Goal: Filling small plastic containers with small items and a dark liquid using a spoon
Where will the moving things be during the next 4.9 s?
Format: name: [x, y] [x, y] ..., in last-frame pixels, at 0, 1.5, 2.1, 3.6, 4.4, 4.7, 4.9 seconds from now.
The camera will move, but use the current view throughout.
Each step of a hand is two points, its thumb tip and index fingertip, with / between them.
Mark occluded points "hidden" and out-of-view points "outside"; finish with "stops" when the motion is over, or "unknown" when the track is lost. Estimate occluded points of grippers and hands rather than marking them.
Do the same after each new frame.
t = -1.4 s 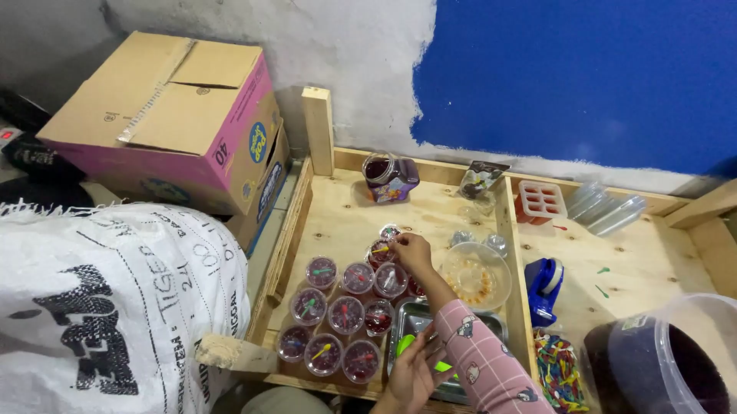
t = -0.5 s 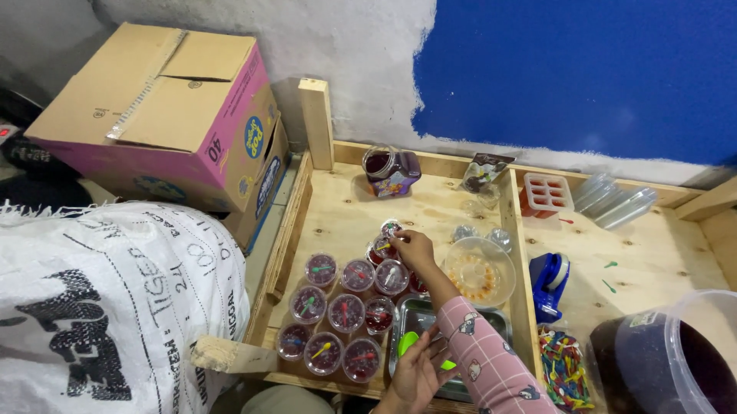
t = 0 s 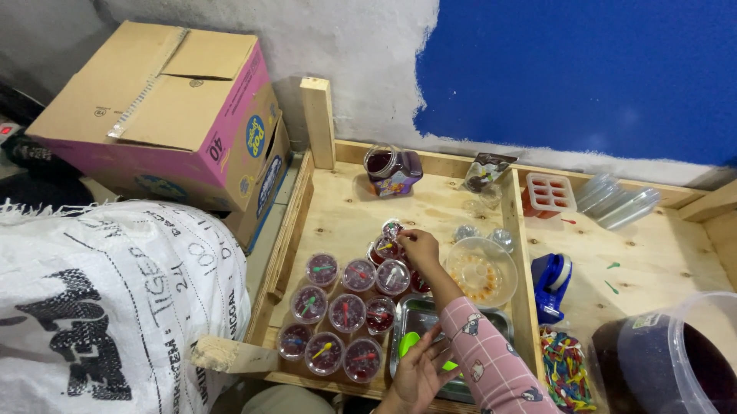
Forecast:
green plastic ladle: [425, 352] [425, 352] [425, 352] [455, 373] outside [694, 376] [698, 375]
small clear cup with lid: [487, 199] [491, 207] [428, 369] outside outside outside outside
left hand: [426, 336]/[444, 324] [421, 361]/[444, 344] [431, 397]/[396, 338] [424, 406]/[427, 380] [424, 400]/[434, 375] [420, 392]/[430, 370] [417, 388]/[428, 369]
right hand: [400, 240]/[399, 237] [492, 213]/[495, 198] [445, 362]/[429, 348] [506, 391]/[504, 382] outside [705, 397]/[701, 385] [693, 394]/[692, 386]

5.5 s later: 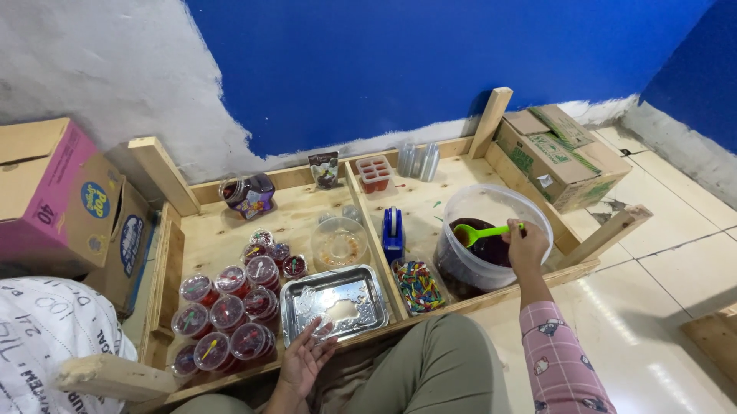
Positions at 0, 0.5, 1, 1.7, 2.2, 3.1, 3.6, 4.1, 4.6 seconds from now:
green plastic ladle: [484, 233] [482, 245] [485, 247] [491, 237] [488, 251] [490, 252] [487, 235] [489, 248] [487, 239]
right hand: [510, 222]/[512, 224] [481, 250]/[479, 245] [496, 233]/[495, 241] [495, 237]/[489, 233] [493, 240]/[494, 249] [492, 239]/[499, 249] [490, 236]/[486, 232] [500, 234]/[493, 244] [487, 243]/[485, 237]

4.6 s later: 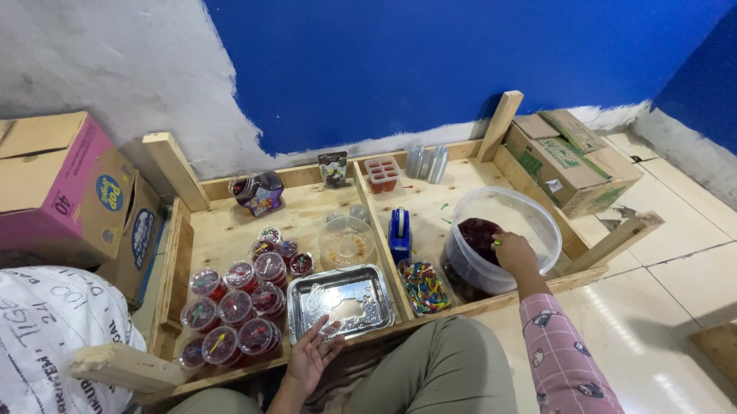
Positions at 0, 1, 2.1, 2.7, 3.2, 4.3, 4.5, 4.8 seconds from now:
green plastic ladle: [496, 243] [514, 249] [363, 293] [339, 307] [357, 301] [512, 248] [517, 238] [496, 228]
left hand: [313, 328]/[326, 316] [314, 327]/[325, 314] [317, 328]/[316, 304] stops
right hand: [496, 247]/[494, 241] [560, 232]/[550, 237] [419, 257]/[410, 262] [380, 317]/[376, 308] [401, 328]/[400, 317] [562, 238]/[550, 235] [572, 230]/[564, 228] [559, 217]/[548, 216]

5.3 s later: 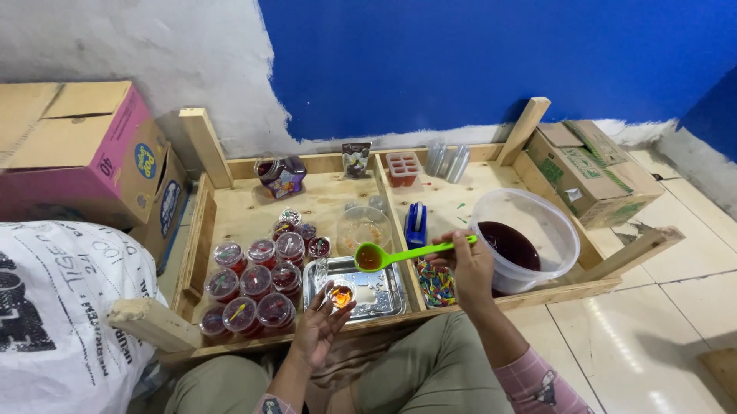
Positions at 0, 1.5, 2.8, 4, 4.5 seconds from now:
green plastic ladle: [403, 254] [359, 286] [359, 293] stops
small clear cup with lid: [341, 296] [337, 292] [342, 300] [346, 307] [350, 316]
left hand: [329, 303]/[329, 284] [326, 299]/[328, 281] [329, 302]/[335, 284] [339, 306]/[338, 287] [341, 312]/[342, 292]
right hand: [459, 234]/[446, 238] [386, 329]/[382, 318] [386, 284]/[412, 269] [350, 306]/[353, 308] [360, 313]/[365, 298]

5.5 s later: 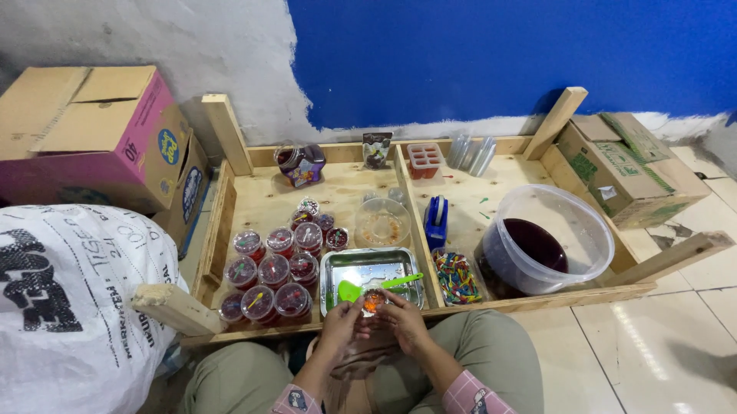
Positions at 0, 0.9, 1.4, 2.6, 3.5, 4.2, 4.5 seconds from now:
left hand: [360, 299]/[361, 314] [363, 304]/[361, 315] [360, 301]/[359, 313] [348, 294]/[356, 296] [346, 294]/[351, 303] [343, 290]/[348, 299] [344, 293]/[346, 289]
right hand: [381, 307]/[381, 288] [378, 283]/[379, 304] [372, 283]/[364, 290] [368, 282]/[365, 293] [362, 286]/[354, 296] [359, 302]/[355, 305] [359, 300]/[353, 289]

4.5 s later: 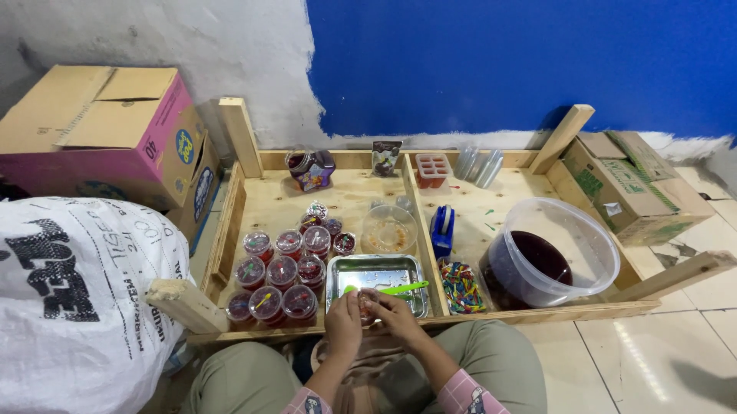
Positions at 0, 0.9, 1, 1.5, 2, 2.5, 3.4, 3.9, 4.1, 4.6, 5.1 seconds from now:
tiny plastic spoon: hidden hidden hidden hidden hidden [463, 280] [379, 300] stops
left hand: [353, 297]/[355, 293] [369, 299]/[372, 290] [368, 299]/[370, 290] [364, 298]/[367, 291] [362, 298]/[364, 291] [361, 298]/[363, 290] [364, 296]/[368, 291] [366, 299]/[367, 294] [368, 300]/[367, 294] [372, 305]/[371, 293] [373, 307]/[370, 294]
right hand: [368, 304]/[362, 294] [405, 284]/[399, 279] [426, 278]/[424, 272] [464, 299]/[465, 297] [467, 291]/[466, 290] [465, 286]/[463, 287] [386, 303]/[382, 292] [383, 307]/[378, 305] [384, 309]/[377, 303] [386, 302]/[380, 298] [416, 262]/[415, 257]

